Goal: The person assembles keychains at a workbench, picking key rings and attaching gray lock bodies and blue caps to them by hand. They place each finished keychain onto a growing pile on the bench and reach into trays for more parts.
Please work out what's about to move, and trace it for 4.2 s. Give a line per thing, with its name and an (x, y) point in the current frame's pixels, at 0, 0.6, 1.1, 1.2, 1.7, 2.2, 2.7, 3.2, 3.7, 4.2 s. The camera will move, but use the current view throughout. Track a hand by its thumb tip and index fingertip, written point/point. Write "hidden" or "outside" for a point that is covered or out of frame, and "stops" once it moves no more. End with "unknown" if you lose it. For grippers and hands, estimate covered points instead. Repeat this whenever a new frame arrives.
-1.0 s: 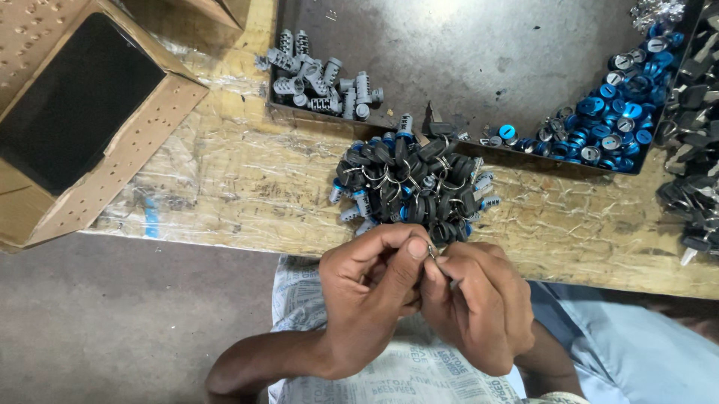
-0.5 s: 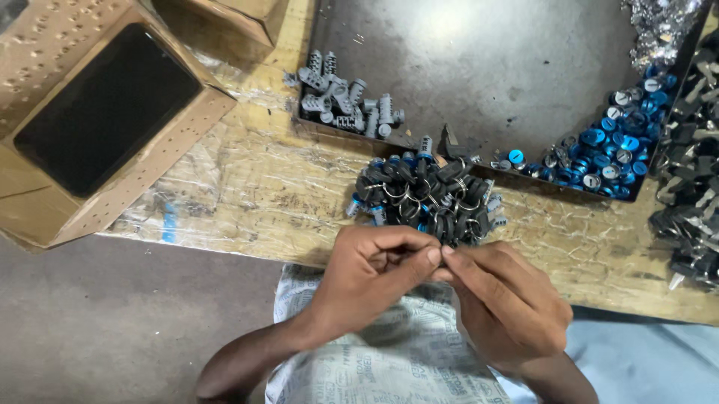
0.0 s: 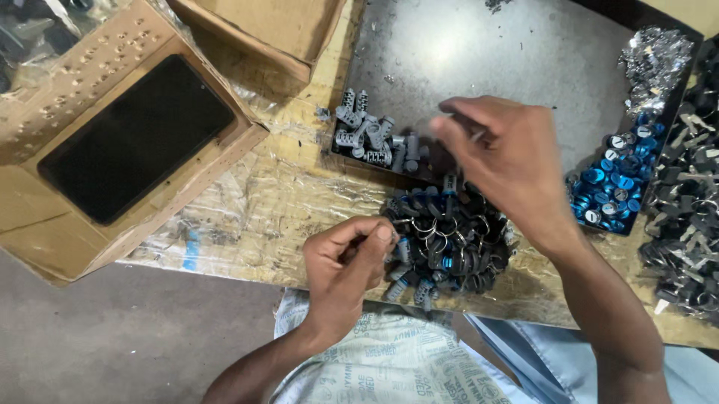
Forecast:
gray lock body: (412, 147) (457, 244) (469, 280) (463, 279) (461, 288) (456, 315) (345, 232) (352, 239) (353, 241) (445, 315)
blue cap: (525, 191) (525, 191) (525, 191) (525, 191) (525, 191) (525, 191) (529, 176) (534, 163) (538, 150) (461, 310)
left hand: (386, 236)/(398, 240) (412, 247)/(430, 263) (439, 269)/(438, 282) (440, 267)/(438, 279) (442, 281)/(433, 279) (443, 322)/(443, 303) (337, 229)/(331, 221) (345, 237)/(339, 228) (342, 240)/(338, 231) (434, 319)/(431, 309)
right hand: (437, 134)/(442, 117) (477, 230)/(483, 216) (458, 286)/(474, 261) (453, 283)/(471, 260) (447, 289)/(465, 273) (435, 322)/(469, 314) (510, 192)/(512, 186) (526, 191)/(526, 182) (532, 158)/(537, 142) (452, 317)/(457, 296)

